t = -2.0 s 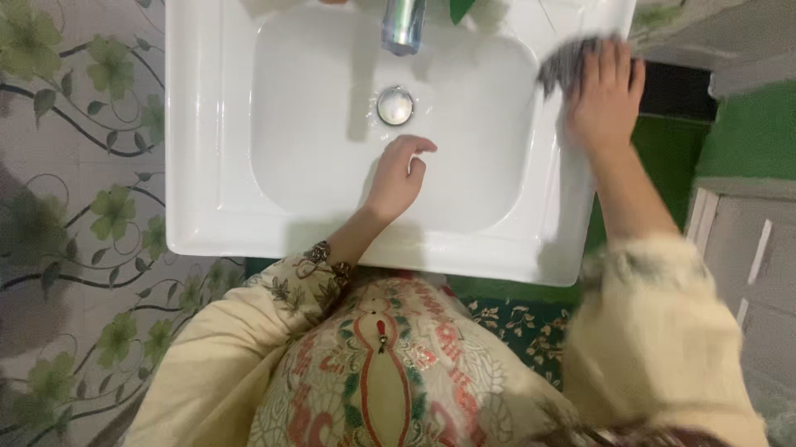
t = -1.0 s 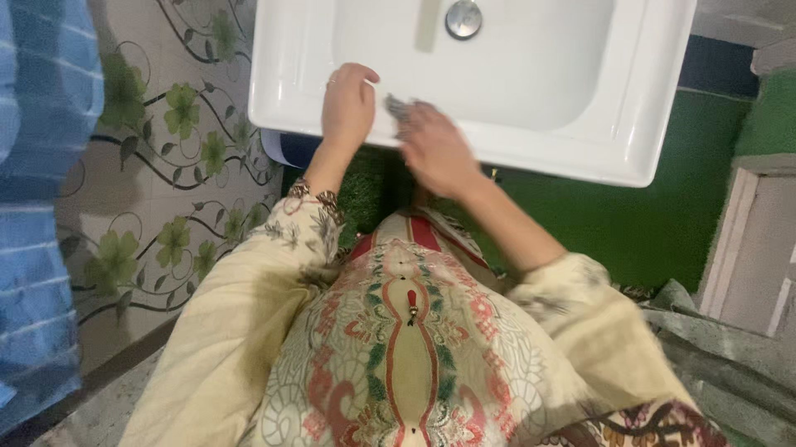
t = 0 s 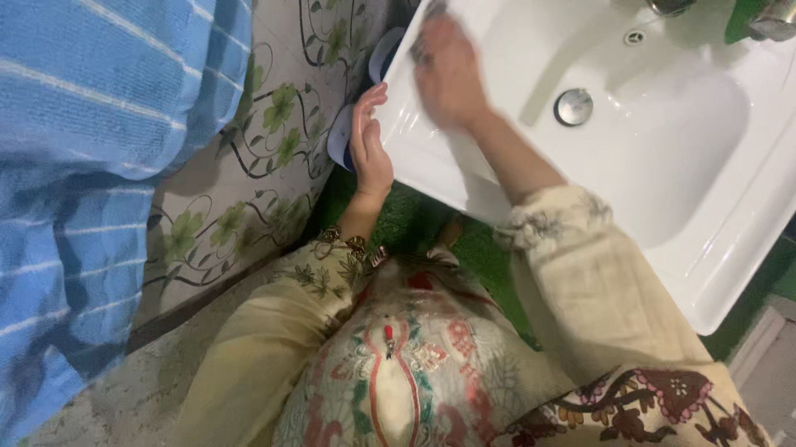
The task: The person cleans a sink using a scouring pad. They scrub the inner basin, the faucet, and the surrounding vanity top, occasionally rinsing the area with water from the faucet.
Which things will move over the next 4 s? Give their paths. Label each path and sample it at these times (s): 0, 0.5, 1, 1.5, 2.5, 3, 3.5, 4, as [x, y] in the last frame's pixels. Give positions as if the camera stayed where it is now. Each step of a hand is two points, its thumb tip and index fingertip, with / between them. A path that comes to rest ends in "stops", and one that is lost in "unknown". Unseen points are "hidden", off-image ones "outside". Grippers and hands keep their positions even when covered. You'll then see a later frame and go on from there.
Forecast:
grey metallic scouring pad: [429, 30] outside [433, 138] [484, 120] [586, 156] [600, 169] [467, 164] hidden
left hand: [375, 125]/[385, 99] [390, 130]/[394, 109] [400, 115]/[399, 85] [402, 121]/[405, 98] [447, 138]/[452, 118] [449, 146]/[459, 125] [463, 137]/[468, 118] [453, 128]/[460, 106]
right hand: [422, 79]/[423, 40] outside [441, 165]/[443, 144] [484, 148]/[496, 119] [563, 154]/[565, 154] [613, 159]/[620, 156] [474, 171]/[474, 168] [434, 142]/[439, 140]

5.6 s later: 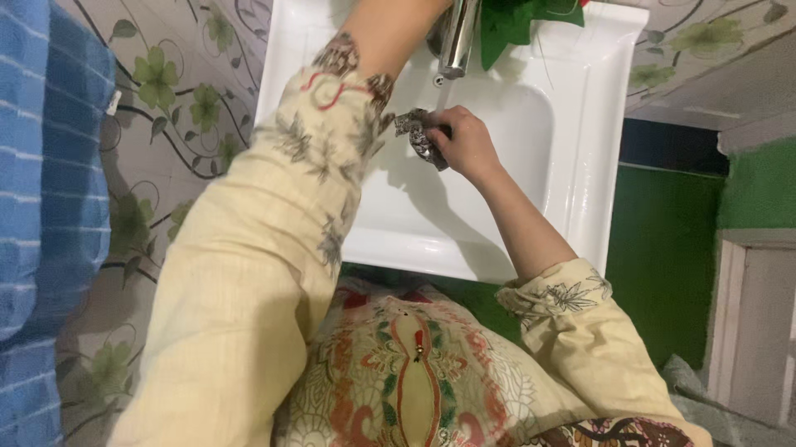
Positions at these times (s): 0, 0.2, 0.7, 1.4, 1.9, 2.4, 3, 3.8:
grey metallic scouring pad: [423, 134] [428, 130] [441, 146] [456, 150] [429, 154] [397, 186] [393, 182] [447, 153]
right hand: [434, 135]/[430, 121] [441, 129]/[440, 118] [459, 128]/[452, 119] [457, 120]/[451, 120] [458, 100]/[444, 104] [471, 77]/[459, 73] [457, 87]/[457, 92] [534, 2]/outside

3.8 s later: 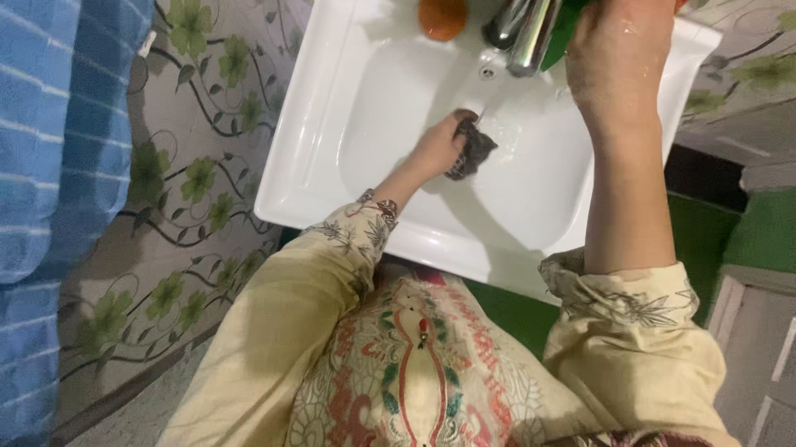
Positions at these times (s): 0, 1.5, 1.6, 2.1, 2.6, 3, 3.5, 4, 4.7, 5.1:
grey metallic scouring pad: [471, 149] [348, 12] [331, 41] outside outside [325, 11] [317, 189] [301, 173] [491, 223] [581, 241]
left hand: [464, 136]/[471, 116] [355, 43]/[355, 10] [329, 75]/[334, 37] outside outside [317, 28]/[326, 8] [321, 207]/[329, 190] [294, 192]/[298, 167] [488, 239]/[499, 225] [583, 265]/[596, 238]
right hand: [608, 6]/outside [419, 208]/[415, 203] [420, 212]/[416, 208] [420, 215]/[417, 211] [414, 215]/[412, 212] [417, 219]/[417, 217] [433, 211]/[430, 207] [471, 245]/[466, 241] [598, 257]/[589, 242] [655, 265]/[643, 253]

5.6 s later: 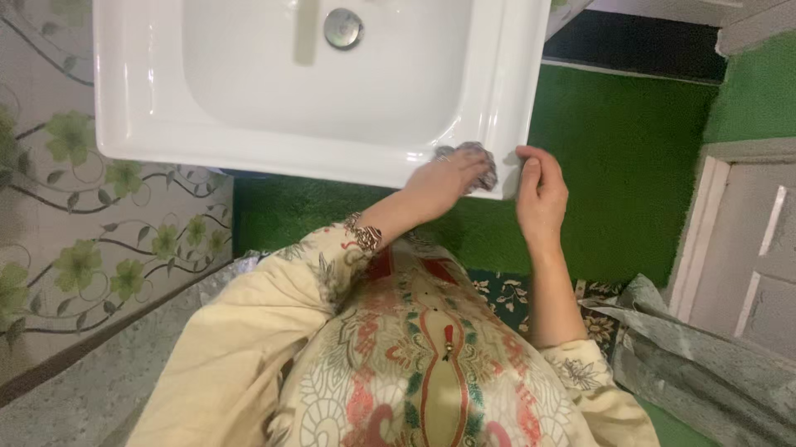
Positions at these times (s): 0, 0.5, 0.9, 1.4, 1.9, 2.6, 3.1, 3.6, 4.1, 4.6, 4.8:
grey metallic scouring pad: [473, 165] [480, 147] [511, 74] [541, 7] [541, 8] [557, 24] outside outside outside outside outside
left hand: [473, 177]/[495, 156] [471, 174]/[490, 164] [519, 104]/[530, 63] [555, 30]/outside [559, 24]/outside [575, 40]/[582, 5] [575, 7]/outside outside outside outside outside
right hand: [533, 160]/[522, 151] [540, 159]/[529, 147] [554, 147]/[542, 138] [581, 105]/[566, 103] [609, 88]/[590, 90] [607, 90]/[586, 92] [613, 81]/[592, 80] [612, 80]/[591, 84] [548, 79]/[527, 88] [539, 97]/[524, 102] [537, 97]/[522, 103]

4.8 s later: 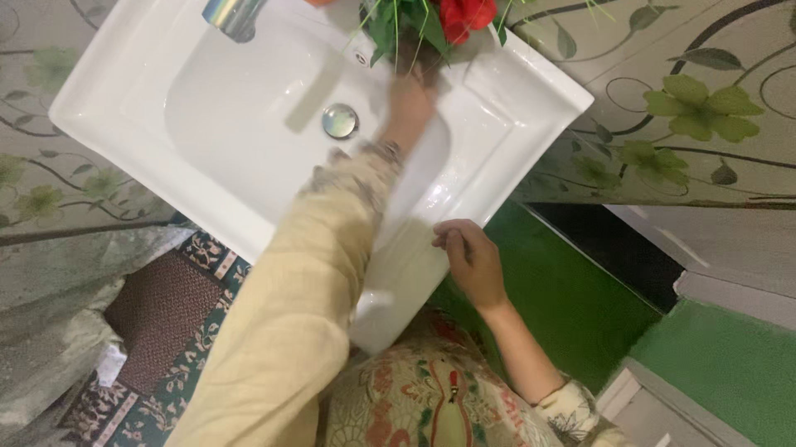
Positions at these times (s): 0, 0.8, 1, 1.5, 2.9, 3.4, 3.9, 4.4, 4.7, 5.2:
grey metallic scouring pad: [419, 57] [404, 179] [335, 172] [326, 180] [254, 142] [300, 17] [380, 83] [382, 99] [433, 132] [413, 115]
left hand: [432, 83]/[420, 65] [392, 187]/[394, 159] [342, 179]/[342, 164] [329, 192]/[335, 174] [234, 148]/[271, 146] [308, 46]/[297, 24] [380, 87]/[374, 75] [395, 124]/[386, 107] [433, 145]/[426, 119] [441, 141]/[435, 115]
right hand: [452, 232]/[440, 230] [437, 226]/[422, 230] [399, 246]/[390, 246] [365, 243]/[359, 241] [307, 225]/[309, 217] [359, 249]/[361, 240] [392, 245]/[389, 236] [400, 244]/[400, 233] [402, 246]/[399, 235] [413, 252]/[409, 242]

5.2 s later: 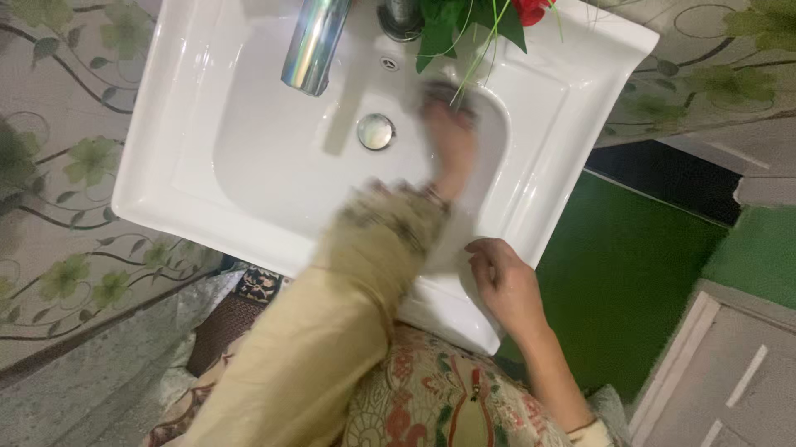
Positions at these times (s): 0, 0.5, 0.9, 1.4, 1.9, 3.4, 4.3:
grey metallic scouring pad: [446, 102] [488, 167] [411, 162] [342, 150] [421, 215] [335, 97] [275, 161]
left hand: [483, 122]/[471, 96] [481, 190]/[492, 160] [413, 182]/[416, 158] [358, 172]/[358, 148] [409, 241]/[434, 220] [332, 114]/[336, 105] [263, 174]/[280, 163]
right hand: [477, 255]/[470, 245] [461, 264]/[456, 254] [449, 264]/[447, 254] [440, 259]/[436, 252] [448, 257]/[444, 248] [375, 232]/[376, 229] [312, 232]/[314, 227]

